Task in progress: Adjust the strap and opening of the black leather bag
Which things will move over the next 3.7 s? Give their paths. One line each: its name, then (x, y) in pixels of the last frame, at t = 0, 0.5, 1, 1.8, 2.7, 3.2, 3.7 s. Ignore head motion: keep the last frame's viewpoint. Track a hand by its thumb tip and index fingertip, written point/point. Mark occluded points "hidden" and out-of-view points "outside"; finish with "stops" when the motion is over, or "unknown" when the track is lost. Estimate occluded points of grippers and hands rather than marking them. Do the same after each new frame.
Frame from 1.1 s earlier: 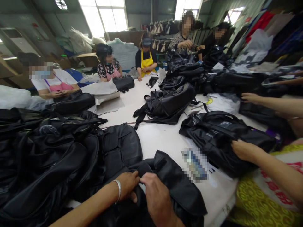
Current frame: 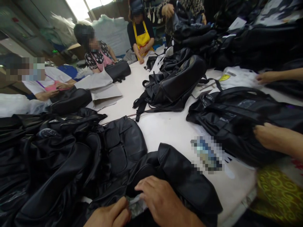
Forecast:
black leather bag: (159, 188) (168, 157) (152, 173) (146, 171) (148, 197) stops
crumpled white paper: (136, 207) hidden hidden (169, 164) (182, 207) (224, 222) (221, 199)
right hand: (143, 196)/(134, 192) (245, 125)/(267, 136) (148, 183)/(144, 180) (172, 156)/(166, 152) outside/(199, 200) outside/(243, 219) outside/(208, 183)

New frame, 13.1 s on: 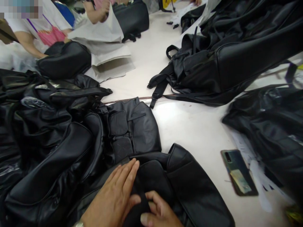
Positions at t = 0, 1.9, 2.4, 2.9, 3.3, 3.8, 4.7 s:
black leather bag: (156, 189) outside outside (129, 212) (130, 219) (130, 220) outside
left hand: (141, 194)/(143, 169) outside/(101, 223) outside outside outside outside outside

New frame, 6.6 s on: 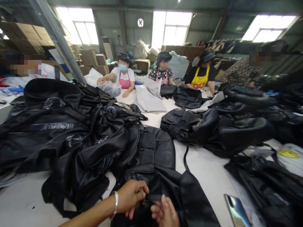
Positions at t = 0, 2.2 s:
right hand: (163, 196)/(158, 199) (153, 201)/(146, 192)

